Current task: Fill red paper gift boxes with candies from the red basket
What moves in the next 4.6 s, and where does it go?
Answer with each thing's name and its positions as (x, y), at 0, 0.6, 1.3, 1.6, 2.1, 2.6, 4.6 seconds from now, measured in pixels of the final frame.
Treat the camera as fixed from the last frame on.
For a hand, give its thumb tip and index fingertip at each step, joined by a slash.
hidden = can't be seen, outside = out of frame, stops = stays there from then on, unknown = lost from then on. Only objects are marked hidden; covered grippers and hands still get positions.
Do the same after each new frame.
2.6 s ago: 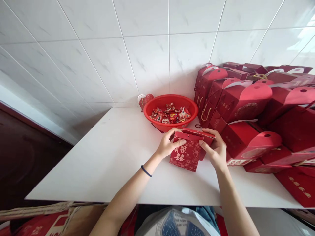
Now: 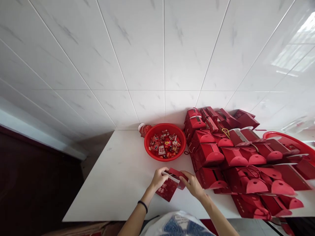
plain red gift box: (179, 177) (179, 172) (177, 172) (182, 165) (208, 103) (206, 104) (216, 110)
flat red patterned gift box: (167, 188) (170, 187) (170, 190) (166, 191) (163, 184) (165, 180) (172, 182)
left hand: (167, 178)/(170, 176) (167, 179)/(166, 177) (171, 179)/(173, 176) (164, 183)/(165, 181) (160, 179)/(162, 178) (162, 177)/(164, 176) (169, 178)/(170, 177)
right hand: (179, 176)/(177, 175) (179, 174)/(176, 170) (180, 173)/(178, 170) (193, 162)/(189, 161) (214, 97)/(214, 99) (208, 96)/(211, 99) (216, 102)/(226, 98)

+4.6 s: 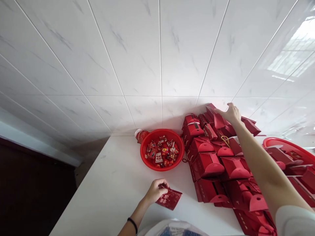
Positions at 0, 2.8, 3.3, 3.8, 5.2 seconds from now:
flat red patterned gift box: (169, 198) outside outside stops
red gift box with cord handles: hidden hidden hidden outside (162, 191)
left hand: (166, 191)/(167, 190) outside unknown
right hand: (215, 109)/(225, 104) (169, 209)/(172, 206) (162, 209)/(163, 212) (163, 196)/(161, 196) (170, 197)/(164, 179)

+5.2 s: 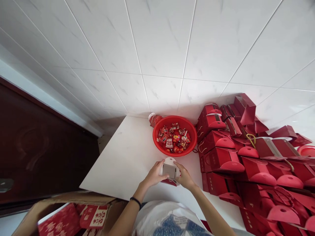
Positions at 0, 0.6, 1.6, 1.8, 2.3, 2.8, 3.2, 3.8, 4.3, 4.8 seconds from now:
red wrapped candies: hidden hidden hidden hidden (181, 140) (179, 142) (175, 148) (176, 149) (179, 148) (182, 146)
left hand: (167, 176)/(166, 160) (165, 163)/(166, 155) (167, 150)/(170, 150) (172, 154)/(172, 150) (171, 152)/(173, 150) (174, 151)/(175, 144) (174, 147)/(175, 143) (175, 148)/(171, 146) (178, 145)/(178, 143) (171, 145)/(173, 137)
right hand: (176, 179)/(172, 162) (175, 166)/(174, 157) (176, 146)/(177, 137) (176, 148)/(175, 143) (177, 141)/(177, 141) (178, 144)/(178, 142) (174, 144)/(175, 145) (176, 146)/(177, 145) (178, 143)/(180, 143) (182, 144)/(184, 142)

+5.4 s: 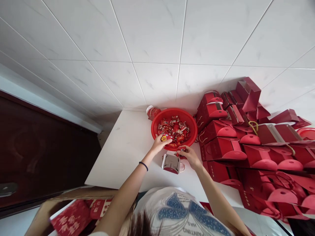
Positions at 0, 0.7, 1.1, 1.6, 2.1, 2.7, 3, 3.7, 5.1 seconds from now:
red gift box with cord handles: (171, 163) (171, 163) (171, 163) (171, 165) (172, 165) (175, 164) (175, 164) (174, 165) (180, 161)
red and yellow wrapped candies: (164, 138) (160, 157) (169, 161) (170, 165) (171, 167) hidden hidden hidden hidden
red wrapped candies: (181, 153) (172, 162) hidden hidden hidden hidden hidden hidden hidden
left hand: (172, 140)/(169, 138) (167, 161)/(161, 159) (175, 168)/(173, 154) (166, 167)/(166, 162) (163, 169)/(165, 159) (173, 177)/(173, 169) (171, 167)/(173, 159) (171, 164)/(173, 163) (182, 167)/(182, 156)
right hand: (176, 152)/(178, 150) (173, 160)/(173, 158) (171, 160)/(172, 158) (174, 165)/(171, 163) (178, 169)/(177, 161) (177, 169)/(180, 160) (180, 165)/(182, 159) (181, 167)/(179, 163) (183, 164)/(180, 162)

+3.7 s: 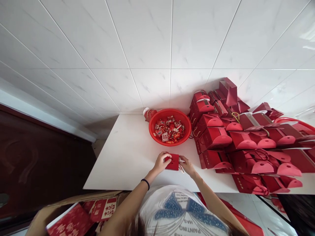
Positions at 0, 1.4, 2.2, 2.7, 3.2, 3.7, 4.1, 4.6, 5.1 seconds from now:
red gift box with cord handles: (172, 162) (178, 156) (176, 157) (195, 131) (208, 85) (207, 86) (215, 72) (222, 66) (222, 70)
left hand: (169, 159)/(171, 158) (180, 158)/(179, 149) (173, 159)/(176, 150) (172, 148)/(172, 141) (168, 153)/(169, 153) (170, 148)/(172, 149) (190, 107)/(194, 104) (201, 91)/(204, 91) (203, 89)/(207, 89)
right hand: (179, 161)/(177, 158) (181, 157)/(178, 156) (178, 154)/(178, 159) (210, 114)/(206, 123) (217, 65)/(213, 69) (217, 67)/(213, 70) (234, 46)/(228, 49) (247, 32)/(240, 39) (246, 39)/(240, 44)

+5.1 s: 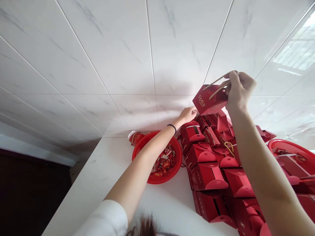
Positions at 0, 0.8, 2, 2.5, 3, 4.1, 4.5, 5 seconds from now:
red gift box with cord handles: (211, 100) (194, 114) (196, 116) (194, 116) stops
left hand: (193, 114)/(197, 113) (188, 124)/(189, 121) (188, 115)/(190, 115) unknown
right hand: (231, 74)/(226, 79) (201, 97)/(198, 101) (193, 113)/(198, 111) (190, 116)/(197, 108) (196, 110)/(201, 106) (205, 117)/(201, 113) (211, 109)/(212, 105) (200, 131)/(198, 134)

